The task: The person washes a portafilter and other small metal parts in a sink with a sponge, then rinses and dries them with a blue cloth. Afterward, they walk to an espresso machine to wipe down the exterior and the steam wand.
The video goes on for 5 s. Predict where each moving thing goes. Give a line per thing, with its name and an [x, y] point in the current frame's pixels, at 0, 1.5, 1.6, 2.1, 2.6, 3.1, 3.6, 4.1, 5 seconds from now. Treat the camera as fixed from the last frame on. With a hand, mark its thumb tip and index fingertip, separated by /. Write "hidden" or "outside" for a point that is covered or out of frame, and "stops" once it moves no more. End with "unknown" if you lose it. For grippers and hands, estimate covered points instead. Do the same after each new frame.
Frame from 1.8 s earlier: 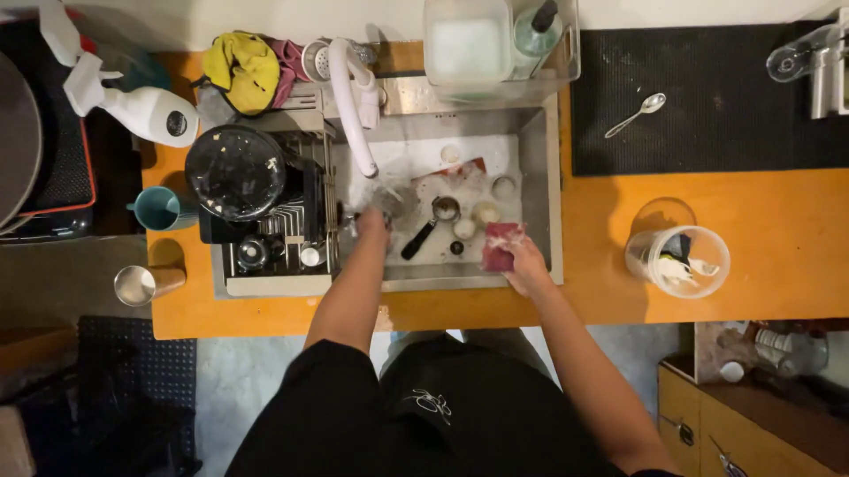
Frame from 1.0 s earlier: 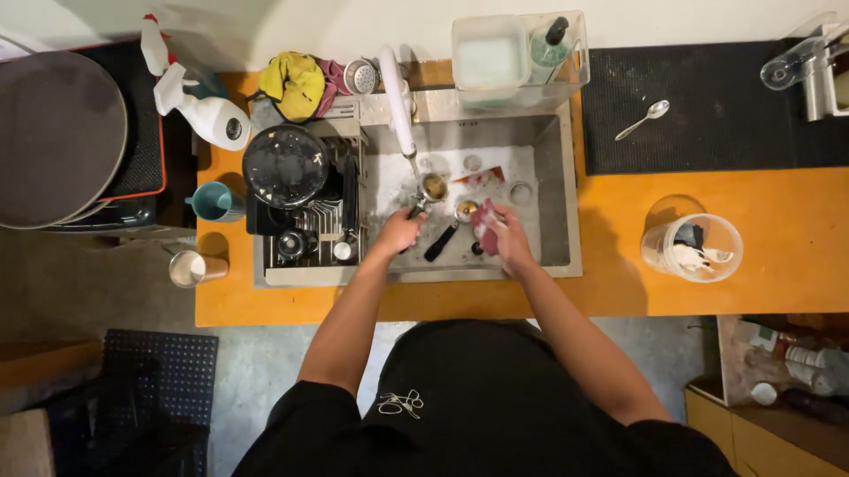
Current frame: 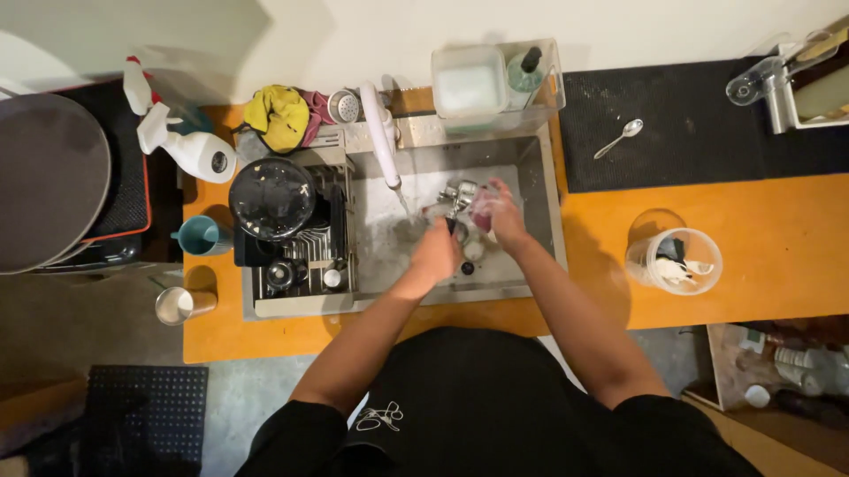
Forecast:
pink sponge: [484, 209] [462, 222] [464, 218] [464, 236] [468, 223] [460, 214] [461, 217] [474, 215] [458, 220]
black-handled portafilter: [455, 213] [438, 240] [442, 234] [447, 223] [441, 227] [433, 228] [442, 237] [426, 212] [428, 217]
left hand: [455, 234]/[444, 227] [448, 253]/[437, 257] [449, 256]/[439, 259] [453, 236]/[449, 229] [442, 225]/[447, 240] [430, 219]/[442, 238] [435, 220]/[445, 234] [427, 216]/[433, 232] [434, 225]/[429, 231]
right hand: [487, 196]/[487, 173] [469, 227]/[452, 228] [472, 223]/[457, 214] [466, 214]/[462, 215] [456, 222]/[457, 211] [460, 214]/[453, 193] [455, 220]/[451, 201] [463, 221]/[461, 205] [459, 218]/[450, 207]

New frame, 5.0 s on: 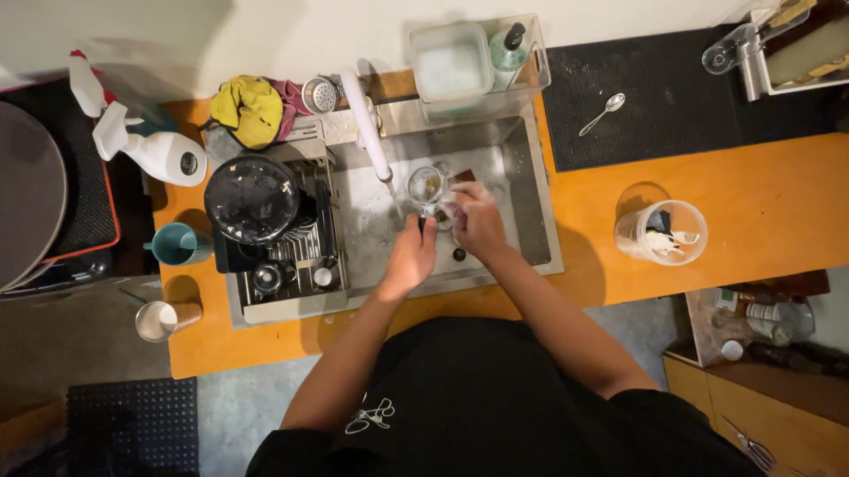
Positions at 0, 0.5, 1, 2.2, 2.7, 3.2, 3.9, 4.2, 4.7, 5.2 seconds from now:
pink sponge: [455, 212] [463, 211] [467, 210] [485, 236] [486, 235] [485, 234] stops
black-handled portafilter: [423, 211] [430, 224] [436, 227] [393, 227] [398, 220] [397, 215] [391, 218] [392, 219] [399, 228] [392, 221]
left hand: [430, 219]/[424, 224] [427, 215]/[439, 233] [425, 214]/[438, 233] [391, 216]/[405, 223] [398, 216]/[407, 218] [395, 198]/[407, 208] [403, 222]/[394, 219] [400, 224]/[389, 220] [404, 234]/[397, 222] [398, 226]/[388, 217]
right hand: [455, 210]/[446, 199] [453, 214]/[456, 211] [460, 213]/[461, 207] [489, 228]/[484, 212] stops

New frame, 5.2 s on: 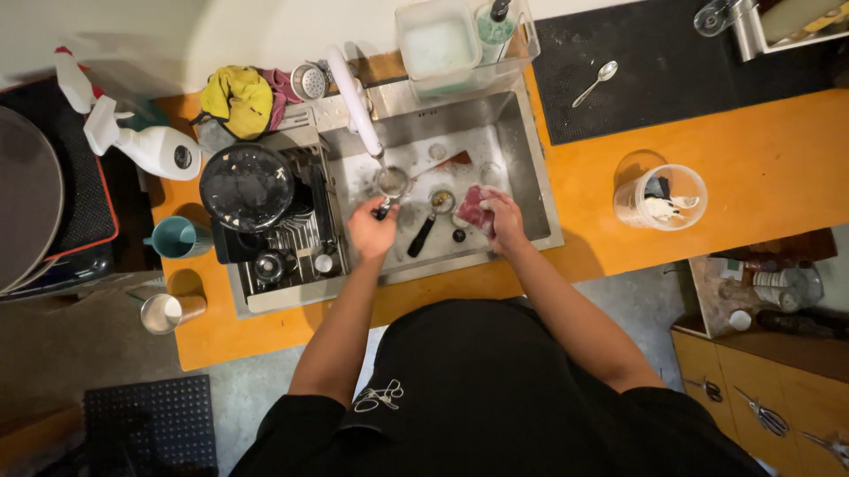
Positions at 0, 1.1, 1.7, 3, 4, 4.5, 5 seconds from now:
pink sponge: [475, 208] [473, 209] [473, 209] [495, 210] [481, 213] [487, 215] [465, 207]
black-handled portafilter: [386, 203] [391, 205] [389, 208] [513, 131] [639, 84] stops
black-handled portafilter: [430, 221] [430, 221] [430, 221] [430, 221] [430, 221] [428, 219] [383, 164]
left hand: [392, 208]/[381, 199] [397, 211]/[384, 207] [397, 211]/[385, 207] [520, 146]/[511, 136] [426, 192]/[424, 185] [433, 228]/[425, 221] [392, 167]/[393, 170]
right hand: [486, 203]/[484, 187] [484, 203]/[484, 188] [484, 204]/[482, 189] [501, 203]/[494, 198] [478, 217]/[475, 202] [489, 213]/[493, 198] [474, 206]/[472, 187]

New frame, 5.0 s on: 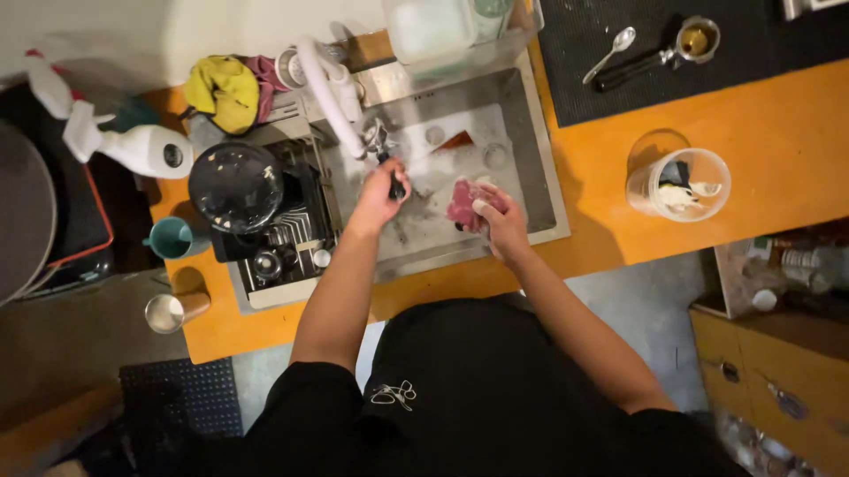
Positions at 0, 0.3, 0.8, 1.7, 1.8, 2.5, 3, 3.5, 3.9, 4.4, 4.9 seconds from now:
pink sponge: [468, 205] [468, 196] [471, 197] [465, 179] [481, 178] [461, 165] [455, 154] [453, 162] [456, 180] [465, 177] [511, 194]
black-handled portafilter: [383, 158] [387, 174] [392, 195] [438, 198] [442, 194] [427, 182] [424, 182] [421, 176] [426, 203] [437, 206] [395, 214]
left hand: [394, 160]/[395, 163] [391, 162]/[395, 157] [397, 202]/[398, 213] [444, 203]/[443, 212] [444, 202]/[435, 203] [433, 197]/[421, 196] [433, 199]/[424, 196] [430, 196]/[413, 186] [433, 222]/[420, 218] [443, 216]/[435, 215] [390, 209]/[401, 223]
right hand: [478, 205]/[475, 184] [474, 194]/[470, 172] [473, 197]/[469, 177] [464, 199]/[450, 179] [467, 191]/[459, 173] [459, 178]/[474, 121] [447, 161]/[469, 105] [449, 186]/[455, 122] [449, 182]/[444, 151] [468, 180]/[459, 162] [517, 199]/[510, 181]

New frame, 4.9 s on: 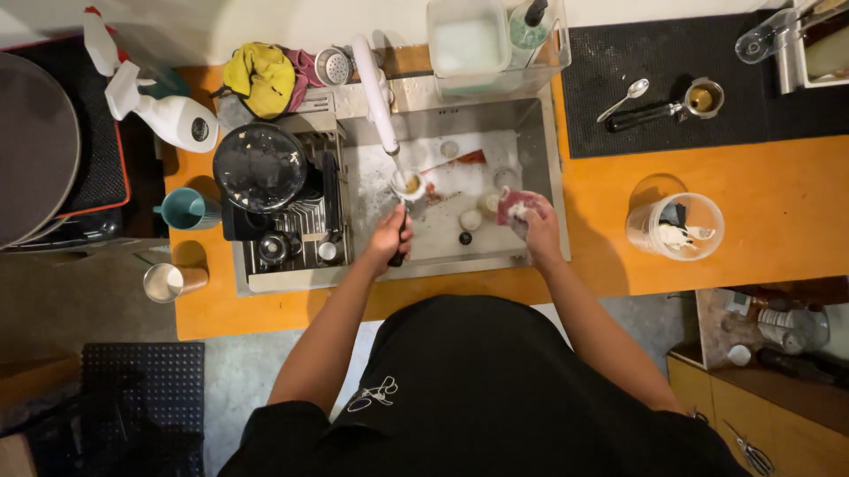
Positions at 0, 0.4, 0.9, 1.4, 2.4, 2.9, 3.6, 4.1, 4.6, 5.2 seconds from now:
pink sponge: [517, 208] [510, 214] [509, 211] [507, 210] [508, 212] [506, 212] [506, 215] [516, 231] [522, 222] [521, 213]
black-handled portafilter: [403, 212] [398, 188] [392, 170] [407, 189] [405, 212] [404, 211] [407, 212] [536, 147] [675, 96] [675, 109]
left hand: [399, 207]/[408, 222] [400, 179]/[407, 188] [390, 157]/[394, 153] [405, 181]/[420, 184] [408, 213]/[410, 212] [405, 210]/[410, 212] [409, 221]/[405, 210] [542, 148]/[542, 139] [677, 95]/[683, 89] [673, 119]/[679, 91]
right hand: [522, 213]/[518, 196] [517, 220]/[511, 202] [514, 219]/[512, 200] [511, 218]/[508, 199] [513, 218]/[511, 198] [511, 215]/[509, 198] [511, 220]/[508, 200] [519, 234]/[516, 214] [511, 227]/[508, 209] [515, 224]/[517, 203]

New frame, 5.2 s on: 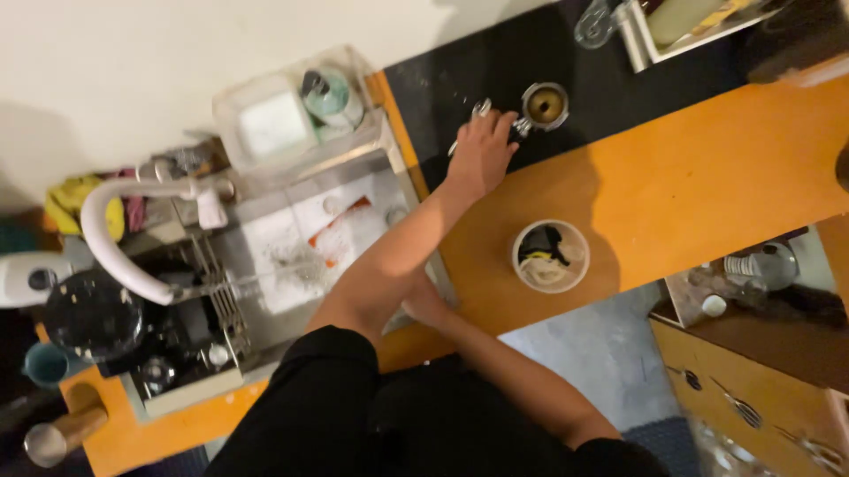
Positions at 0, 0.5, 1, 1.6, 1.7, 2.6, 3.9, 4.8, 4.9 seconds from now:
pink sponge: [393, 271] [386, 266] [377, 293] [314, 253] [308, 236] [296, 274] [366, 254] stops
flat orange rectangular tray: [342, 231] [342, 231] [335, 233] [308, 267] [320, 265] [296, 250] [302, 278] [277, 257] [291, 257]
left hand: [510, 142]/[507, 112] [341, 263]/[315, 261] [334, 259]/[297, 233] [280, 249]/[276, 227] [286, 242]/[295, 220] [251, 247]/[282, 222] [270, 250]/[277, 252] [281, 260]/[273, 252] [284, 259]/[280, 253]
right hand: [394, 280]/[391, 258] [392, 276]/[385, 249] [385, 299]/[385, 274] [316, 261]/[308, 236] [307, 246]/[300, 223] [302, 295]/[278, 275] [364, 250]/[355, 231] [368, 249]/[360, 232] [372, 251]/[364, 235]

